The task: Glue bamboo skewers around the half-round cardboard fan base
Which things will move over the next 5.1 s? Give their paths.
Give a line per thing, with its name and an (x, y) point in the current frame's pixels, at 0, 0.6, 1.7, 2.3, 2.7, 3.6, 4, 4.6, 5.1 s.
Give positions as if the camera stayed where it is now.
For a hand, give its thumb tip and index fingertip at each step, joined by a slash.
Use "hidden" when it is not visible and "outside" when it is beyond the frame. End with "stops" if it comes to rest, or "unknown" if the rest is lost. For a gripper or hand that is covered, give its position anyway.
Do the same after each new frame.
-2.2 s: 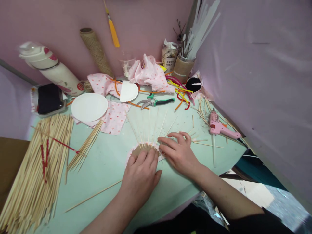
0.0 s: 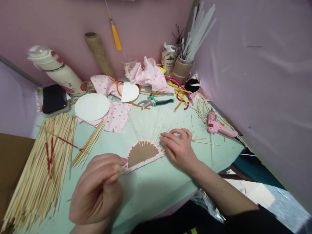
left hand: (113, 171)/(114, 170) (151, 152)/(155, 149) (144, 153)/(154, 147) (146, 152)/(155, 147) (147, 153)/(155, 149) (149, 155)/(156, 153) (151, 156)/(157, 154) stops
right hand: (166, 142)/(160, 141) (162, 156)/(157, 153) (161, 158)/(158, 158) (161, 157)/(158, 158) (161, 157)/(159, 159) (160, 171)/(159, 174) (161, 172)/(162, 175) (170, 163)/(167, 165) (218, 129)/(218, 121)

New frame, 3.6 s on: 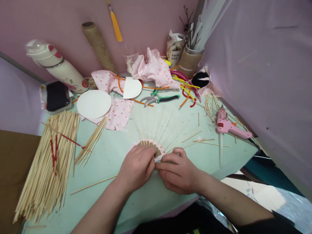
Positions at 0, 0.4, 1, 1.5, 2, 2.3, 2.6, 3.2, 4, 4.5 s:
pink hot glue gun: (226, 125) (226, 125) (226, 125) (225, 124) (236, 122) (256, 129) (212, 151) (192, 154) (191, 154) (190, 156)
left hand: (151, 155)/(159, 154) (153, 157)/(160, 155) (153, 157)/(161, 154) (154, 158)/(161, 155) (155, 158)/(161, 156) (156, 159)/(162, 156) (156, 159)/(162, 158) (155, 159)/(161, 159) stops
right hand: (162, 173)/(162, 175) (163, 175)/(164, 178) (174, 166)/(169, 169) (228, 129)/(229, 120) (237, 128)/(234, 122) (251, 138)/(240, 136) (217, 155)/(203, 160) (195, 156)/(185, 165) (193, 156)/(185, 166) (192, 158)/(186, 168)

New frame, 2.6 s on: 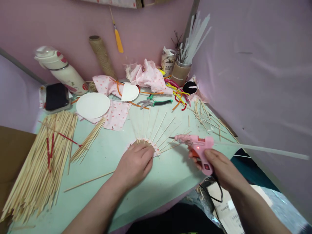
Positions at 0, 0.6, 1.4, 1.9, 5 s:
pink hot glue gun: (199, 146) (182, 150) (181, 150) (180, 151) (180, 155)
left hand: (151, 155)/(156, 154) (150, 155)/(155, 155) (150, 156)/(155, 156) (151, 156)/(154, 157) (172, 170)/(175, 171)
right hand: (202, 148)/(192, 155) (184, 150)/(176, 161) (182, 150)/(176, 161) (182, 152)/(177, 163) (179, 156)/(176, 166)

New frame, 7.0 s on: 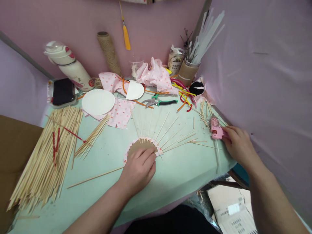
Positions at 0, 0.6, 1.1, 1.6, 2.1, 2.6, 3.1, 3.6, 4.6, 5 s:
right hand: (222, 135)/(218, 128) (167, 144)/(161, 142) (168, 144)/(165, 143) (165, 146)/(161, 145) stops

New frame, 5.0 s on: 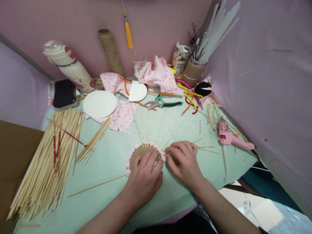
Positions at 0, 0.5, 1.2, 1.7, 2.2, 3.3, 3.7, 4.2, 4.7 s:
longer bamboo offcut: (214, 152) (214, 152) (214, 152) (214, 152) (214, 152) (214, 152) (209, 150) (216, 139) hidden
short bamboo offcut: (207, 147) (207, 147) (207, 147) (207, 147) (207, 147) (207, 147) (207, 147) (206, 144) (204, 140)
left hand: (160, 168)/(162, 159) (159, 173)/(162, 169) (158, 168)/(165, 160) (161, 177)/(169, 165) (177, 199)/(176, 199) (154, 164)/(160, 162) (154, 163)/(159, 160) stops
right hand: (169, 153)/(166, 151) (169, 152)/(166, 151) (172, 164)/(169, 162) (194, 152)/(192, 155) (231, 227)/(223, 224) (235, 135)/(232, 130) (214, 147)/(212, 149) (215, 140)/(213, 142) (202, 135)/(206, 141)

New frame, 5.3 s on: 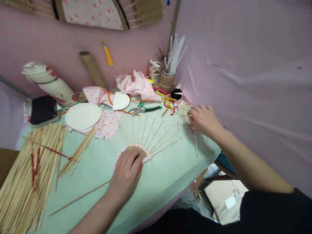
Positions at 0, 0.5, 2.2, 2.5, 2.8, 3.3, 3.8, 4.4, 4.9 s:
pink hot glue gun: (196, 122) (198, 124) (220, 126) (203, 139) (183, 154) (169, 155) stops
thin bamboo skewer: (160, 140) (162, 138) (153, 122) (116, 136) (120, 143) (126, 142) stops
left hand: (139, 163)/(143, 160) (151, 151)/(150, 158) (151, 139)/(153, 141) (130, 146)/(130, 150) (129, 150)/(129, 155) (132, 151)/(131, 155) stops
right hand: (190, 118)/(188, 117) (200, 125)/(201, 123) (212, 134)/(214, 125) unknown

